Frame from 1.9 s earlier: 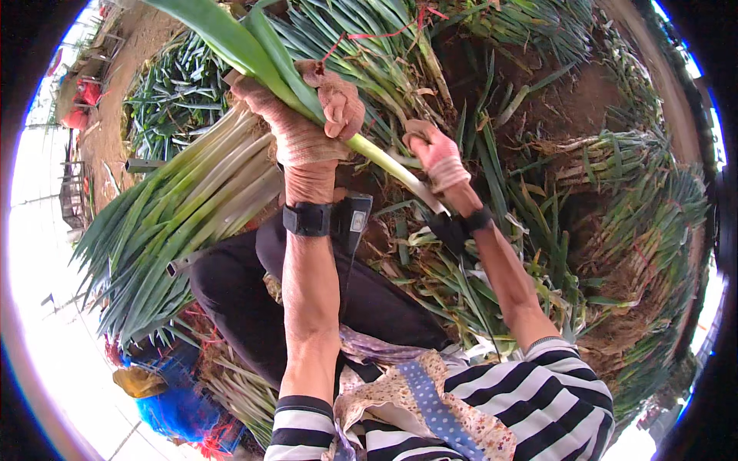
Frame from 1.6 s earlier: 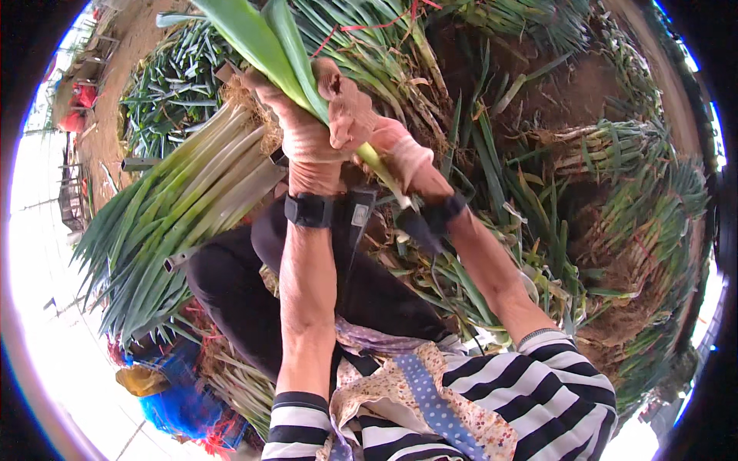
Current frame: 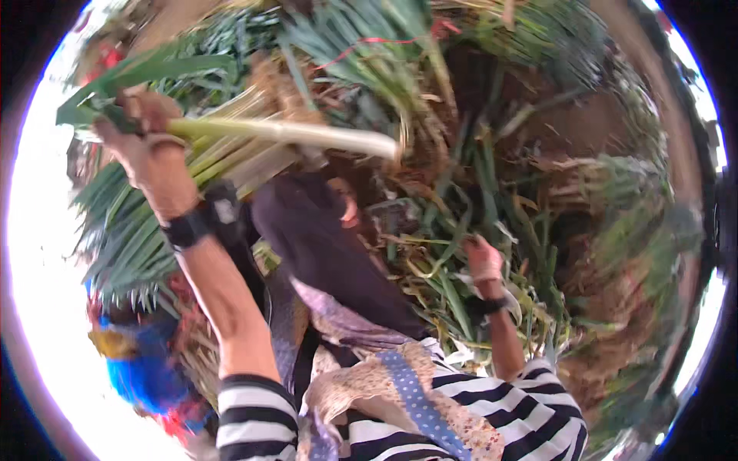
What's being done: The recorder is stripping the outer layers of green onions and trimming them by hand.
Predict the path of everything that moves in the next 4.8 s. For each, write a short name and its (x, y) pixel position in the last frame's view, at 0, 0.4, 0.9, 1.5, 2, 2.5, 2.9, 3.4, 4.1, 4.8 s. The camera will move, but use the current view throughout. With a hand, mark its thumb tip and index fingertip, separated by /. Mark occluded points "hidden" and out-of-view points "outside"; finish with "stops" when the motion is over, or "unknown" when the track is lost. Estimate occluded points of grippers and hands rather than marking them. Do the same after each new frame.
green onion with a straight white stalk: (208, 127) (122, 356) (194, 412) hidden hidden hidden hidden hidden hidden hidden
green onion with a curved white stalk: hidden hidden hidden (388, 83) (388, 83) (380, 69) (415, 66) (407, 74) (423, 68) (418, 74)
left hand: (98, 114)/(127, 106) (95, 413)/(100, 401) (200, 437)/(210, 426) (175, 117)/(189, 112) (328, 75)/(342, 79) (332, 77)/(345, 87) (414, 91)/(431, 108) (401, 89)/(412, 101) (387, 86)/(405, 108) (413, 61)/(430, 74)
right hand: (467, 243)/(465, 236) (460, 243)/(464, 230) (471, 224)/(470, 216) (448, 227)/(451, 220) (420, 149)/(429, 146) (419, 141)/(431, 139) (471, 192)/(487, 180) (464, 200)/(476, 186) (476, 183)/(486, 170) (431, 128)/(433, 115)

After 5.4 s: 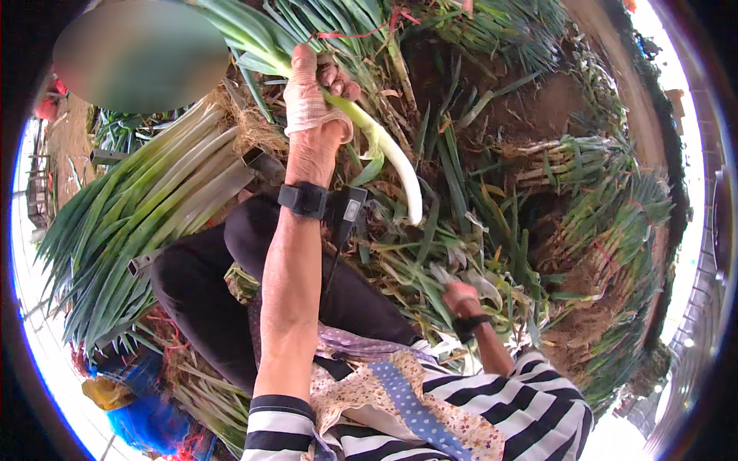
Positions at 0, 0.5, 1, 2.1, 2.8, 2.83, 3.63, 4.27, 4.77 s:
green onion with a curved white stalk: (323, 90) (326, 89) (323, 103) (318, 113) (272, 100) (270, 99) (262, 88) (85, 140) (127, 217)
left hand: (309, 46)/(328, 62) (305, 56)/(331, 70) (295, 60)/(311, 78) (293, 69)/(305, 88) (235, 66)/(267, 85) (230, 67)/(265, 88) (223, 69)/(270, 68) unknown
right hand: (441, 295)/(448, 283) (375, 146)/(406, 121) (438, 249)/(440, 246) (449, 286)/(451, 286) (463, 257)/(471, 239) (461, 238)/(469, 220) (422, 175)/(415, 161) (299, 115)/(286, 108) (220, 134)/(212, 121)

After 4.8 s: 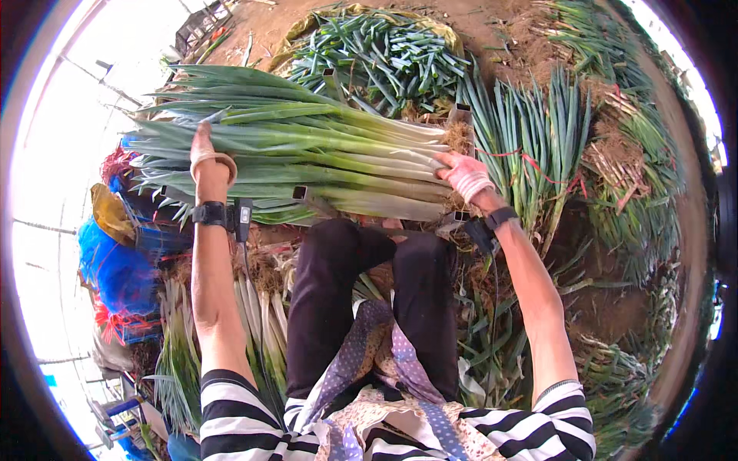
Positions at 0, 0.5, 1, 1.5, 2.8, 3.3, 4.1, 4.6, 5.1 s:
green onion with a curved white stalk: (317, 144) (338, 142) (336, 135) hidden hidden hidden hidden hidden hidden
green onion with long leaves and muddy roots: hidden hidden (525, 187) (525, 187) (543, 242) (543, 248) (544, 246) (527, 246) (529, 249)
left hand: (203, 117)/(209, 125) (242, 119)/(205, 118) (208, 109)/(168, 114) (535, 186)/(537, 190) (526, 222)/(523, 238) (535, 233)/(530, 241) (537, 241)/(534, 244) (530, 266)/(523, 266) (527, 233)/(513, 247)
right hand: (439, 171)/(438, 155) (447, 164)/(446, 162) (515, 249)/(517, 237) (510, 306)/(512, 302) (511, 340)/(520, 329) (513, 345)/(533, 333) (510, 339)/(529, 327) (514, 296)/(525, 287) (505, 344)/(528, 325)

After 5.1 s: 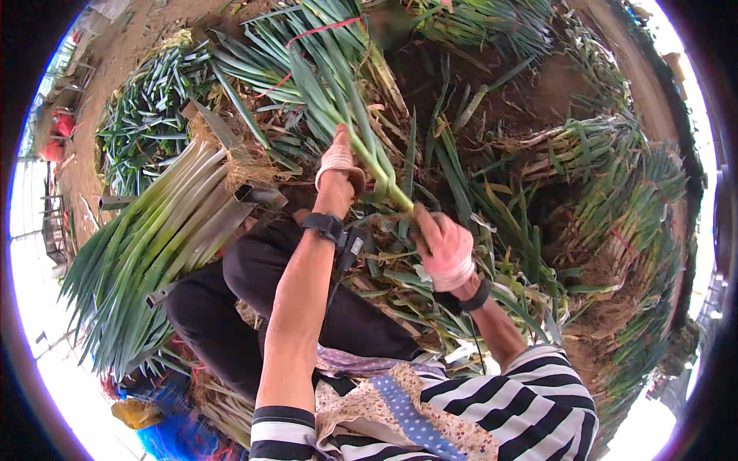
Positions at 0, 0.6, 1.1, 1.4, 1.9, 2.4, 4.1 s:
green onion with long leaves and muddy roots: (352, 138) (348, 132) (294, 120) (283, 114) (281, 122) (264, 133) (247, 135)
left hand: (345, 124)/(354, 144) (325, 103)/(338, 111) (271, 87)/(294, 91) (277, 82)/(291, 85) (274, 91)/(285, 82) (204, 107)/(261, 85) (194, 137)/(265, 117)
right hand: (421, 241)/(420, 207) (358, 158)/(353, 151) (469, 307)/(471, 303) (442, 273)/(451, 246) (436, 199)/(426, 204) (526, 305)/(528, 303) (361, 159)/(361, 162)

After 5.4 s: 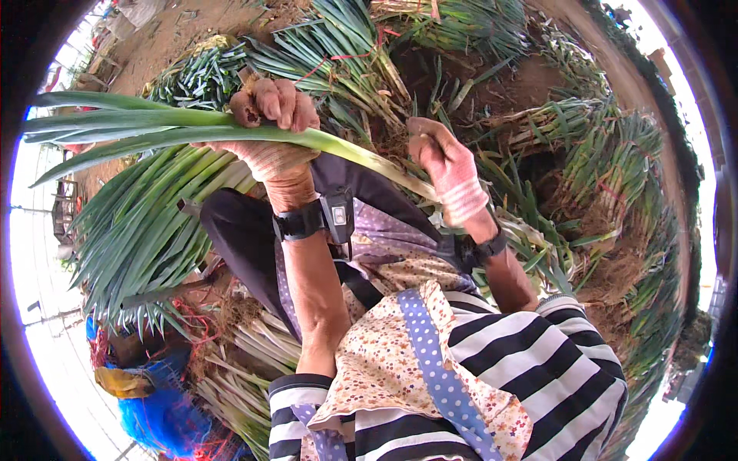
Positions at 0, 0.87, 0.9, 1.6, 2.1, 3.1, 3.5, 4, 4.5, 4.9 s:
green onion with long leaves and muddy roots: (259, 129) (312, 134) (307, 132) (262, 151) (291, 95) (348, 91) (380, 66) (370, 76) (349, 79) (337, 77)
left hand: (200, 146)/(252, 128) (268, 109)/(303, 122) (267, 110)/(299, 124) (200, 139)/(233, 140) (250, 62)/(265, 75) (317, 62)/(365, 60) (368, 67)/(376, 63) (374, 85)/(372, 74) (398, 116)/(400, 109) (324, 55)/(343, 50)
right hand: (419, 141)/(414, 127) (409, 130)/(402, 123) (412, 133)/(405, 124) (427, 202)/(421, 187) (443, 185)/(444, 150) (393, 147)/(385, 140) (405, 129)/(413, 112) (403, 140)/(411, 115) (405, 124)/(400, 122) (396, 145)/(397, 125)

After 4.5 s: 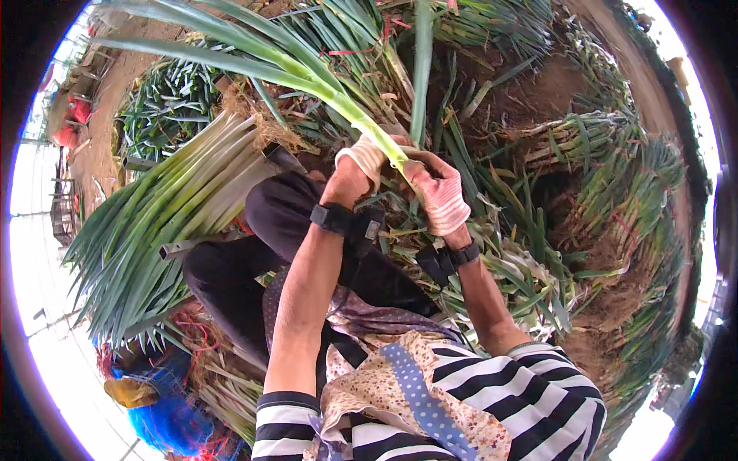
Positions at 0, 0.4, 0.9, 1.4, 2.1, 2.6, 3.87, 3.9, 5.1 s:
green onion with long leaves and muddy roots: (340, 101) (323, 105) (332, 106) (339, 105) (323, 112) (317, 133) (266, 137) (274, 133) (98, 183)
left hand: (400, 150)/(403, 140) (302, 83)/(330, 68) (339, 93)/(341, 87) (348, 89)/(351, 80) (319, 88)/(328, 77) (268, 96)/(321, 90) (221, 107)/(266, 106) (223, 105)/(266, 107) (70, 189)/(80, 181)
right hand: (408, 167)/(402, 159) (396, 185)/(398, 162) (394, 174)/(384, 171) (387, 161)/(380, 140) (472, 289)/(471, 288) (433, 198)/(432, 161) (507, 268)/(514, 253) (504, 258)/(511, 239) (460, 250)/(467, 243)

